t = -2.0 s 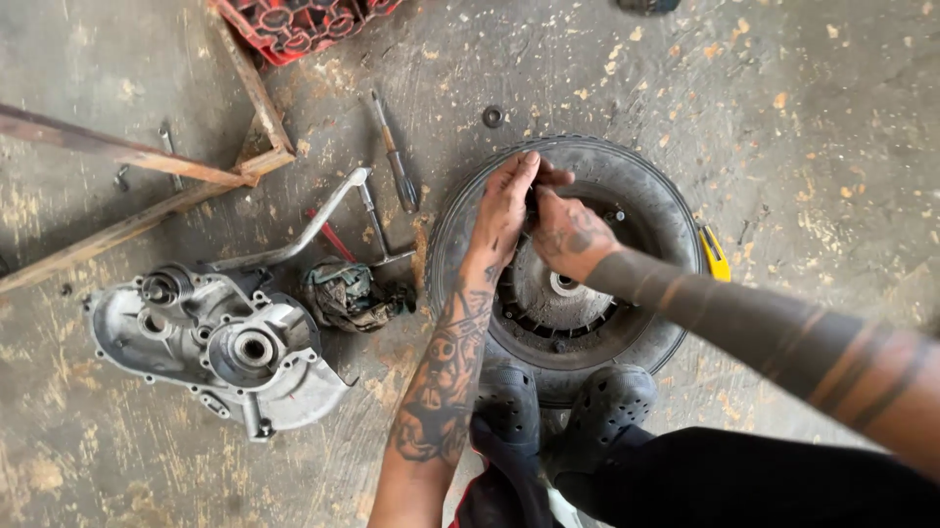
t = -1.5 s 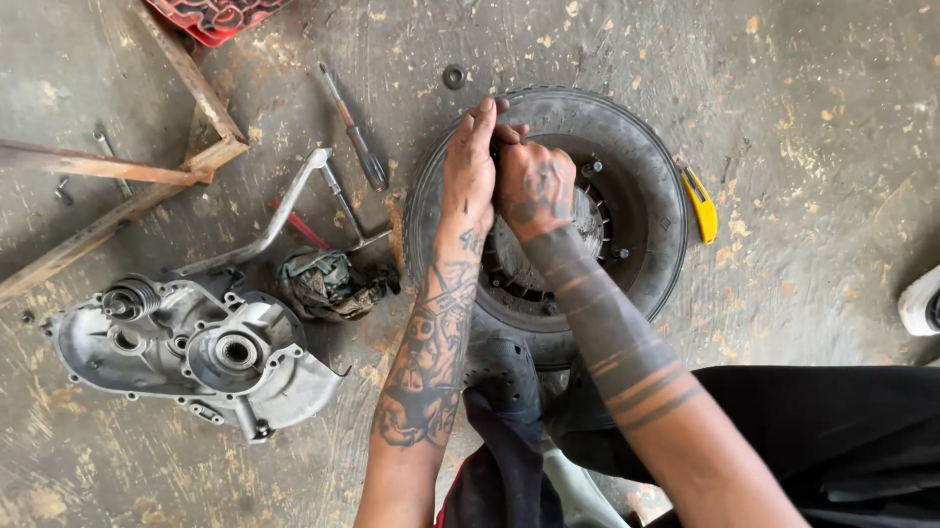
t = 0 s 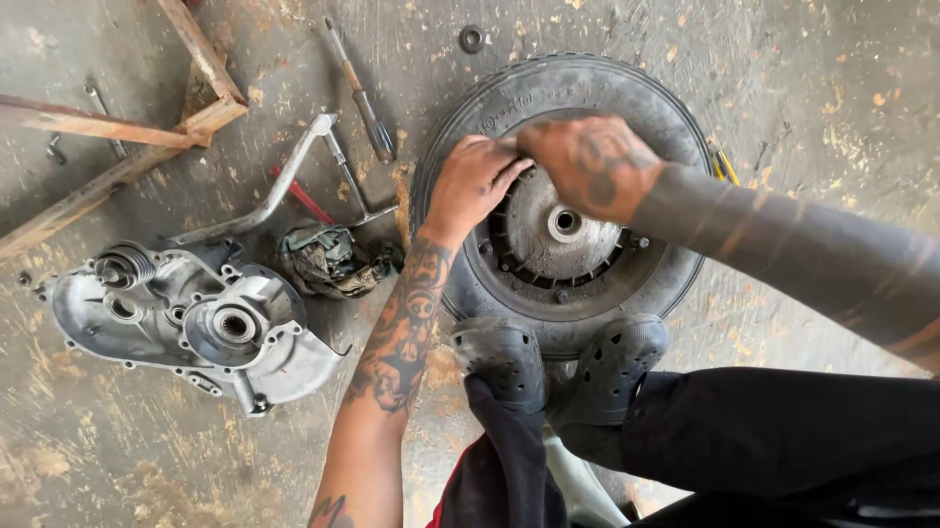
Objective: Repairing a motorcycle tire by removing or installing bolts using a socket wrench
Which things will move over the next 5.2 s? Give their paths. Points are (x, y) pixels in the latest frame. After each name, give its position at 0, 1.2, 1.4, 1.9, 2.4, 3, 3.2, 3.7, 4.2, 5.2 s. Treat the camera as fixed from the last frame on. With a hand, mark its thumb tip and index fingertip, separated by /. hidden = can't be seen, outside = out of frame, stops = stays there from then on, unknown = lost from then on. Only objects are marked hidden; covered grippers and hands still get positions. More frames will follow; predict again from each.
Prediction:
black T-handle socket wrench: (515, 148) (515, 154) (533, 171) (542, 160) (537, 165) (530, 167) (526, 160) (535, 154) (527, 163) (525, 176)
left hand: (527, 164)/(523, 156) (525, 168)/(526, 152) (522, 170)/(528, 151) (518, 175)/(525, 148) (516, 170)/(524, 148) (522, 169)/(517, 161) (521, 170)/(525, 146) (521, 167)/(526, 145) (519, 177)/(525, 148) (514, 184)/(521, 156)
right hand: (537, 158)/(535, 161) (569, 169)/(507, 158) (544, 146)/(505, 146) (514, 166)/(575, 94) (582, 169)/(516, 169) (506, 134)/(519, 76) (524, 200)/(543, 147) (526, 180)/(553, 172) (518, 171)/(549, 169) (557, 163)/(498, 161)

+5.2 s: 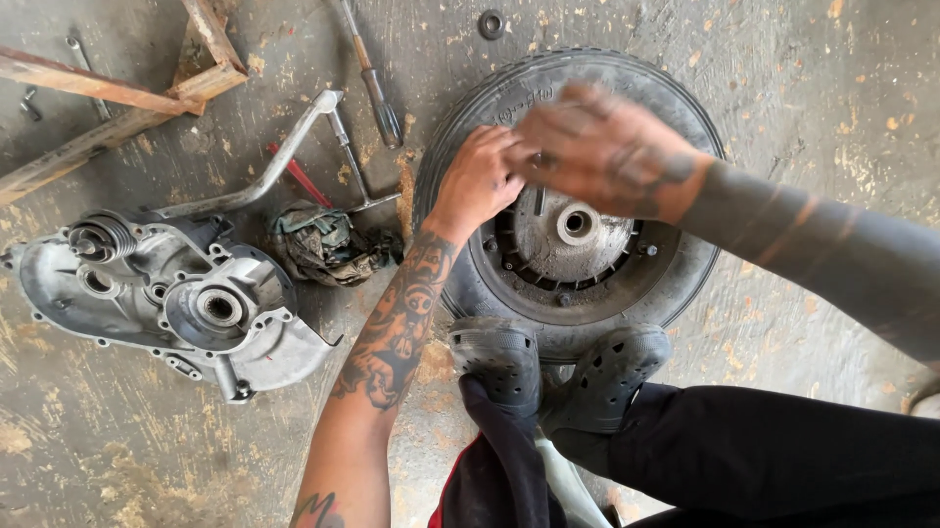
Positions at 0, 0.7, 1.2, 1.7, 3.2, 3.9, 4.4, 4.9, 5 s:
black T-handle socket wrench: (539, 166) (554, 158) (562, 157) (555, 165) (552, 144) (555, 149) (556, 150) (546, 154) (566, 143)
left hand: (524, 174)/(535, 145) (539, 164)/(539, 146) (539, 160)/(547, 140) (528, 171)/(536, 145) (524, 158)/(527, 139) (536, 157)/(541, 132) (539, 159)/(537, 140) (490, 143)/(516, 104) (480, 133)/(500, 97)
right hand: (577, 155)/(517, 147) (560, 163)/(537, 147) (589, 151)/(575, 105) (595, 144)/(522, 154) (605, 150)/(537, 166) (561, 116)/(571, 103) (578, 103)/(522, 89) (581, 147)/(550, 151) (591, 134)/(566, 128)

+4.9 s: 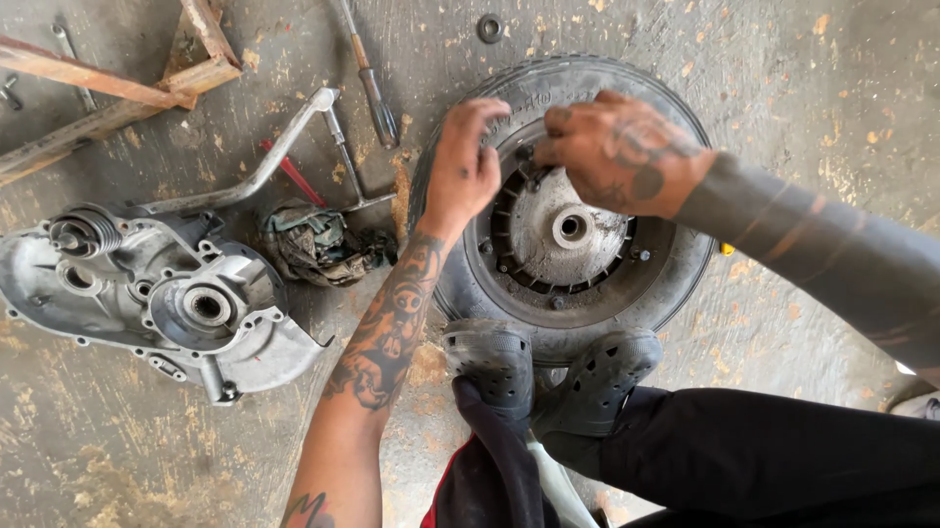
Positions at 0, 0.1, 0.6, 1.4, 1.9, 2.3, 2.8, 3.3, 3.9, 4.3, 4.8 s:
black T-handle socket wrench: (538, 160) (558, 149) (621, 277) (580, 271) (579, 250) (570, 261) (544, 253) (530, 268) (536, 280) (556, 284) (537, 259)
left hand: (482, 149)/(508, 110) (472, 139)/(492, 104) (518, 157)/(515, 149) (401, 173)/(437, 152) (598, 309)/(612, 273) (578, 265)/(569, 248) (558, 253)/(554, 234) (519, 273)/(535, 260) (537, 295)/(562, 269) (540, 288)/(549, 269) (540, 279)/(540, 271)
right hand: (572, 152)/(542, 157) (582, 139)/(558, 133) (637, 290)/(640, 287) (584, 298)/(592, 263) (576, 278)/(587, 242) (553, 294)/(566, 259) (537, 264)/(539, 258) (551, 281)/(545, 271) (553, 284)/(566, 290) (581, 305)/(605, 289) (542, 278)/(540, 245)

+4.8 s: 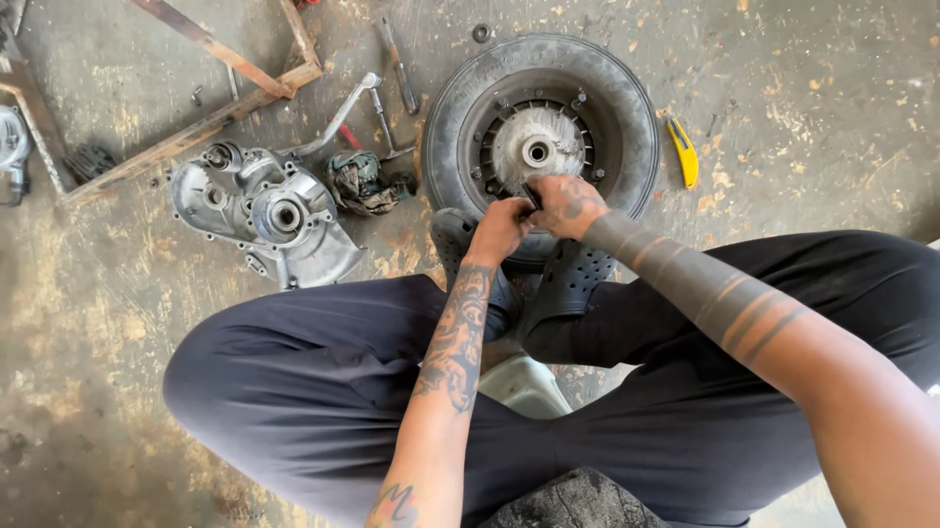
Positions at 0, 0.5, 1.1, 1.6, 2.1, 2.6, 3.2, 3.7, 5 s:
right hand: (535, 220)/(534, 196) (525, 223)/(550, 203) (519, 221)/(532, 207) (549, 216)/(549, 213) (518, 200)/(561, 182) (534, 228)/(544, 222) (533, 201)/(558, 175) (544, 213)/(536, 194) (518, 233)/(533, 217)

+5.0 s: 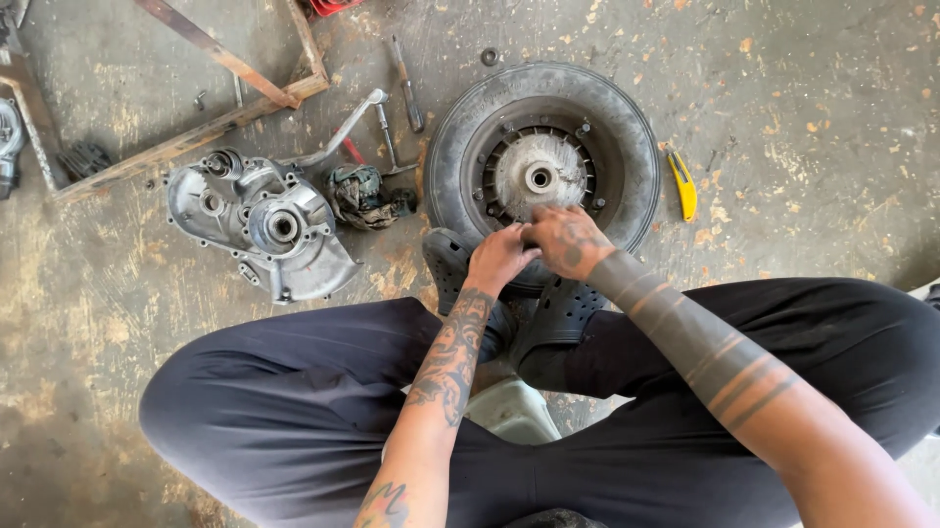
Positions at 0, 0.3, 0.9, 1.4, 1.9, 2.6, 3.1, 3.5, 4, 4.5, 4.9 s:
black T-handle socket wrench: (527, 238) (534, 237) (533, 247) (550, 223) (502, 185) (495, 186) (473, 185) (475, 174) (470, 200) (486, 201) (496, 195)
left hand: (540, 252)/(532, 235) (539, 251)/(530, 240) (545, 250)/(534, 234) (475, 185)/(491, 159) (431, 179)/(434, 164) (446, 174)/(456, 163) (451, 169)/(467, 164) (467, 166)/(484, 165) (444, 208)/(448, 169) (486, 206)/(490, 194) (480, 206)/(491, 190)
right hand: (519, 258)/(534, 242) (523, 219)/(549, 198) (527, 257)/(534, 233) (563, 214)/(547, 221) (509, 195)/(511, 183) (501, 196)/(502, 183) (484, 195)/(481, 189) (478, 180)/(477, 174) (491, 203)/(483, 196) (498, 198)/(487, 180) (485, 213)/(510, 200)

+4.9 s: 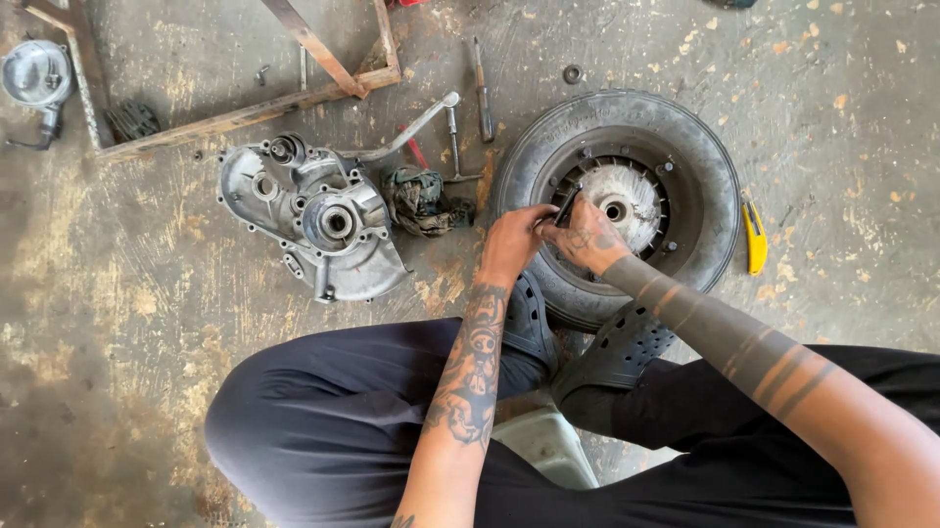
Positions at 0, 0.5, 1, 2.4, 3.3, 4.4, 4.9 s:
black T-handle socket wrench: (560, 214) (544, 220) (544, 217) (551, 214) (552, 214) (537, 220) (583, 175)
left hand: (542, 224)/(555, 209) (540, 227)/(552, 216) (533, 225)/(550, 212) (543, 225)/(546, 217) (544, 230)/(542, 222) (518, 225)/(526, 200) (534, 229)/(539, 208)
right hand: (544, 232)/(572, 221) (575, 204)/(562, 194) (556, 212)/(564, 227) (566, 200)/(560, 178) (544, 227)/(564, 200) (558, 224)/(553, 219) (599, 173)/(583, 173)

